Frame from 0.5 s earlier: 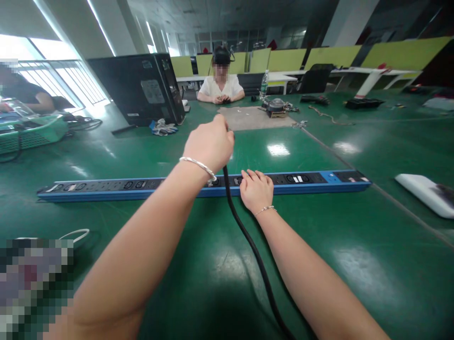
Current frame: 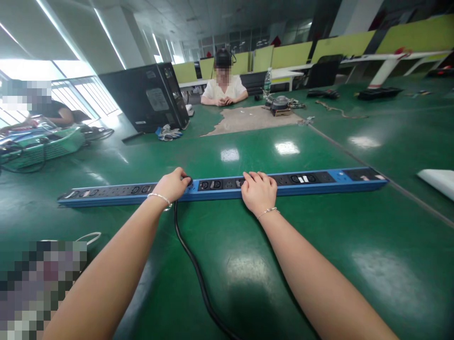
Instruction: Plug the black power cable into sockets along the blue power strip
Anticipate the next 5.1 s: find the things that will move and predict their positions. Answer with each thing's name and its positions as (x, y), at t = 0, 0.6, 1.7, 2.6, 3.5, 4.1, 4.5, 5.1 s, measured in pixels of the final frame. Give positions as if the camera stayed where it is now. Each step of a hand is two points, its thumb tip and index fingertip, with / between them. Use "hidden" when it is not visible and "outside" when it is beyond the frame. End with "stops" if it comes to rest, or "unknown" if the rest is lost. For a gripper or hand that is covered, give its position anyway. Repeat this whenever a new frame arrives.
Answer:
black power cable with plug: (190, 255) (192, 259) (169, 239) (161, 255) (186, 254) (184, 251) (187, 251) (194, 253)
left hand: (190, 179)/(186, 179) (195, 182)/(191, 182) (164, 163)/(158, 163) (159, 185)/(154, 185) (192, 180)/(189, 180) (194, 181)/(190, 182) (192, 179)/(192, 183) (188, 194)/(190, 180)
right hand: (247, 182)/(245, 174) (248, 182)/(245, 174) (248, 182)/(245, 174) (248, 181)/(245, 174) (247, 181)/(246, 175) (248, 181)/(245, 175) (202, 191)/(201, 186) (186, 185)/(187, 184)

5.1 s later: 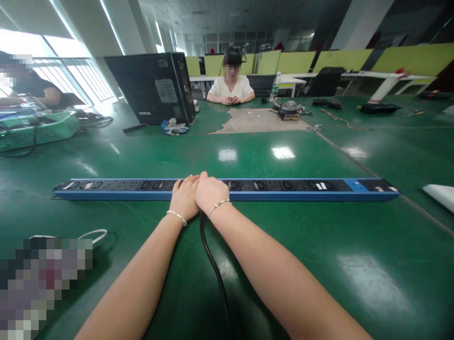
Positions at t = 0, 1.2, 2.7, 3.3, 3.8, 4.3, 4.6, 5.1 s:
black power cable with plug: (211, 257) (262, 265) (334, 261) (330, 265) (375, 266) (385, 270) stops
left hand: (200, 193)/(203, 179) (211, 196)/(204, 179) (237, 193)/(232, 179) stops
right hand: (202, 184)/(201, 182) (247, 180)/(248, 178) (310, 179)/(308, 178) (301, 183)/(301, 181) (357, 172)/(353, 169) (351, 181)/(346, 178) (346, 182)/(343, 179) (344, 182)/(341, 180)

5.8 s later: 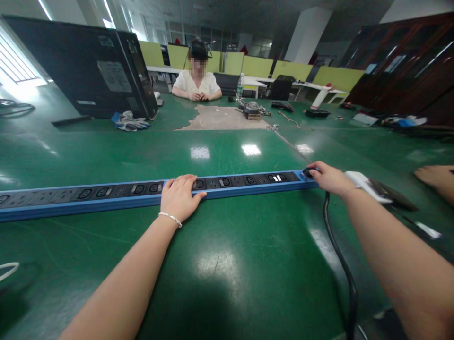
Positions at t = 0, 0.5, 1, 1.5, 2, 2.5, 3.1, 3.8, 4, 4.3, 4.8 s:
black power cable with plug: (334, 244) (329, 241) (329, 241) (324, 241) (322, 241) (318, 240) (315, 242) (284, 245) (286, 245) (288, 244) (249, 249)
right hand: (310, 173)/(307, 171) (305, 173)/(303, 172) (306, 173)/(303, 172) (299, 171)/(295, 169) (298, 171)/(296, 171) (294, 174)/(293, 173) (297, 173)/(297, 172) (264, 175)/(263, 175) (262, 176)/(262, 176) (270, 160)/(270, 157) (216, 175)/(215, 175)

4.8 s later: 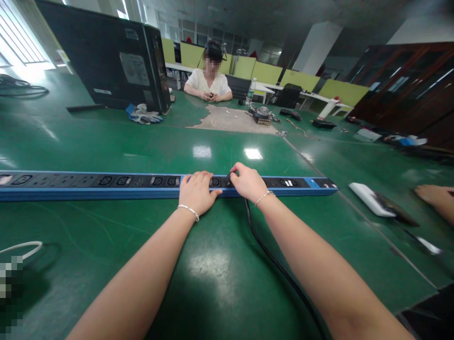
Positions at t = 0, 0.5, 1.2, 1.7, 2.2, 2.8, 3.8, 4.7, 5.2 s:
black power cable with plug: (263, 248) (260, 248) (260, 247) (225, 253) (222, 257) (217, 260) (216, 269) (148, 269) (148, 271)
left hand: (221, 190)/(214, 176) (221, 190)/(213, 173) (187, 193)/(177, 172) (187, 192)/(178, 172) (187, 193)/(177, 172) (186, 191)/(177, 172) (189, 180)/(190, 182) (139, 174)/(133, 173) (144, 176)/(136, 176)
right hand: (234, 174)/(231, 174) (231, 175)/(229, 176) (229, 155)/(228, 155) (188, 171)/(188, 172) (186, 172)/(187, 172) (185, 175)/(188, 174) (220, 180)/(217, 174) stops

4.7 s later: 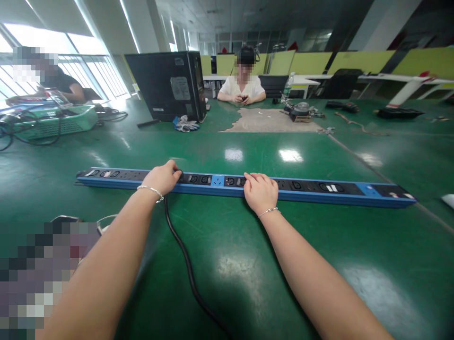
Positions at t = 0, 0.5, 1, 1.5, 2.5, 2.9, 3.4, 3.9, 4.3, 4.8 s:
black power cable with plug: (184, 250) (184, 252) (191, 257) (210, 261) (222, 264) (215, 258) (217, 261) (219, 256) (223, 260) (284, 265)
left hand: (180, 172)/(176, 172) (183, 174)/(178, 174) (180, 168)/(175, 167) (213, 175)/(209, 175) (220, 172)/(217, 167) (217, 174)/(214, 174) (221, 178)/(215, 174) (206, 174)/(210, 173) (209, 187)/(212, 174) (216, 186)/(212, 175)
right hand: (248, 181)/(245, 175) (248, 181)/(244, 174) (246, 190)/(247, 178) stops

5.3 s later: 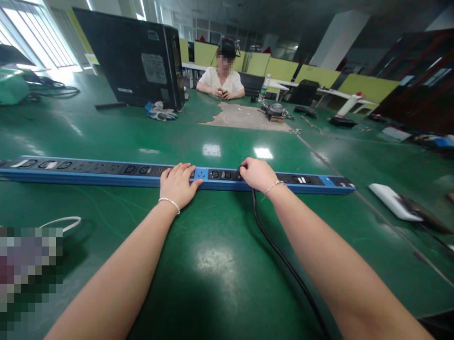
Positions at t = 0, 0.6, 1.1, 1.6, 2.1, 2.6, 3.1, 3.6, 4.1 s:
black power cable with plug: (274, 248) (264, 247) (262, 244) (321, 246) (314, 246) (309, 245) (350, 248) (349, 251) (344, 250)
left hand: (200, 179)/(196, 168) (209, 183)/(204, 169) (212, 185)/(216, 173) unknown
right hand: (243, 168)/(242, 168) (240, 172)/(240, 172) (242, 170)/(241, 170) (298, 167)/(294, 166) (293, 174)/(292, 173) (288, 177)/(288, 176) (333, 162)/(332, 161) (327, 175)/(326, 175) (326, 175)/(326, 176)

